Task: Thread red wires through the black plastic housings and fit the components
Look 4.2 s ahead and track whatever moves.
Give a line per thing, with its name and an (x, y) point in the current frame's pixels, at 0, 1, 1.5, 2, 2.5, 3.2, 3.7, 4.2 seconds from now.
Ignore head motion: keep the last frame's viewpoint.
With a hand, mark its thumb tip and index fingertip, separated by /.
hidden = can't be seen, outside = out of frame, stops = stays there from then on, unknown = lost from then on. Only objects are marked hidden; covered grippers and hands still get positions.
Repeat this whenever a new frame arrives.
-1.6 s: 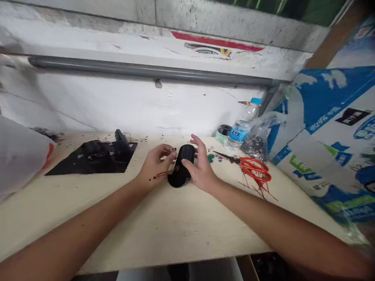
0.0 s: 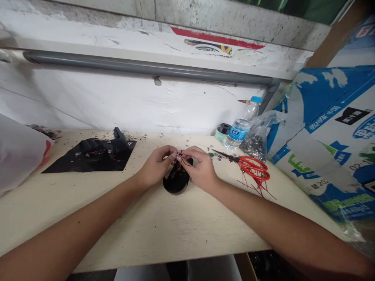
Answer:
right hand: (180, 157)/(177, 154) (179, 158)/(176, 156) (179, 158)/(176, 158) (179, 158)/(177, 159) (180, 159)/(178, 158) (180, 159)/(178, 161) (181, 161)/(181, 168) (180, 159)/(181, 167)

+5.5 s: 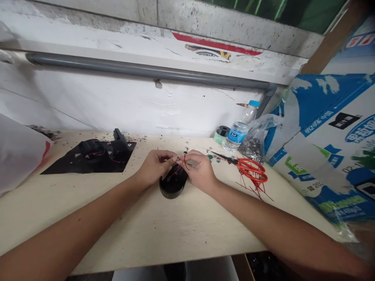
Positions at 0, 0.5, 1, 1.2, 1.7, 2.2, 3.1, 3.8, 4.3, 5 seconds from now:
black plastic housing with red wires: (173, 180) (175, 179) (178, 179) (177, 179) (176, 180) (175, 180) (173, 180) (177, 176) (178, 171) (178, 169)
left hand: (181, 158)/(181, 162) (180, 157)/(180, 160) (177, 158)/(180, 161) (178, 158)/(180, 161) (177, 159)/(180, 162) (177, 159)/(180, 163) (176, 159)/(178, 161) (178, 159)/(178, 161) (177, 150)/(177, 157) (180, 158)/(180, 161)
right hand: (180, 160)/(179, 164) (182, 159)/(179, 160) (181, 161)/(179, 165) (181, 162)/(179, 165) (181, 162)/(178, 166) (180, 163)/(179, 168) (180, 162)/(178, 163) (176, 178)/(176, 159) (177, 170)/(181, 148) (178, 170)/(181, 148)

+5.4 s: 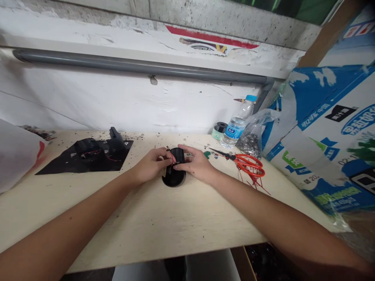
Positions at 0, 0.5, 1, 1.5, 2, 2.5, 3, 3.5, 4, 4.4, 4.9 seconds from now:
right hand: (174, 168)/(176, 145) (173, 168)/(176, 146) (174, 168)/(177, 146) (173, 168)/(177, 146) (177, 163)/(177, 146) stops

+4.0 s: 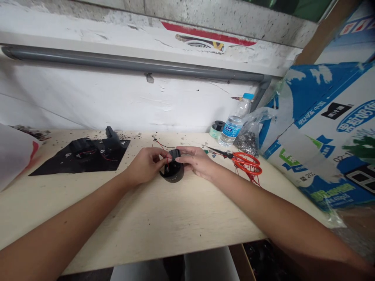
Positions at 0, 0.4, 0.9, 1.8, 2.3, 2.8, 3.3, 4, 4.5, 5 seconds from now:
left hand: (171, 159)/(171, 161) (172, 157)/(171, 161) (168, 162)/(173, 166) (170, 155)/(172, 156) (172, 161)/(174, 158) (172, 163)/(172, 162) (174, 162)/(173, 162) (171, 157)/(174, 153) (171, 156)/(172, 156) (171, 156)/(172, 159)
right hand: (176, 160)/(175, 148) (176, 159)/(176, 147) (176, 162)/(175, 148) (176, 158)/(174, 150) (173, 161)/(173, 154) (173, 162)/(174, 156) (173, 161)/(173, 156) (177, 152)/(177, 152) (176, 152)/(175, 156) (176, 152)/(176, 156)

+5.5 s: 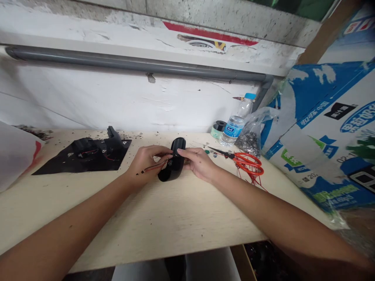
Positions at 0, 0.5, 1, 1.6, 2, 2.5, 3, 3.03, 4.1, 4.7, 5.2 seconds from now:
left hand: (172, 155)/(174, 156) (171, 157)/(175, 163) (170, 147)/(169, 143) (172, 154)/(174, 158) (174, 158)/(176, 159) (173, 160)/(174, 160) (173, 162)/(173, 162) (173, 162)/(173, 162) (174, 161)/(175, 162) stops
right hand: (179, 150)/(178, 156) (177, 153)/(178, 157) (179, 149)/(180, 154) (178, 157)/(177, 154) (177, 157)/(176, 155) (174, 159)/(176, 159) (174, 161)/(176, 160) (175, 161)/(177, 160) (175, 160)/(176, 159) stops

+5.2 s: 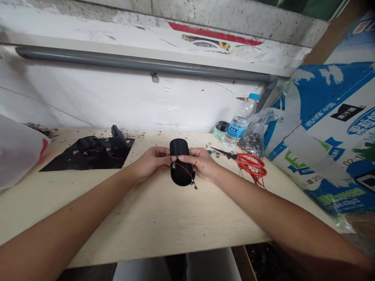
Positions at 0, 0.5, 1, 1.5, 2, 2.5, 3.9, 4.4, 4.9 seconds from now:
left hand: (179, 160)/(177, 161) (175, 154)/(176, 155) (177, 158)/(177, 161) (176, 159)/(176, 164) (176, 164)/(177, 170) (172, 146)/(174, 145) (182, 157)/(178, 160) (180, 158)/(179, 160) (180, 161)/(180, 162)
right hand: (178, 158)/(180, 158) (181, 150)/(185, 158) (180, 151)/(188, 160) (180, 152)/(187, 160) (179, 156)/(188, 164) (184, 148)/(184, 153) (178, 157)/(179, 157) (178, 158)/(179, 158) (178, 160)/(180, 158)

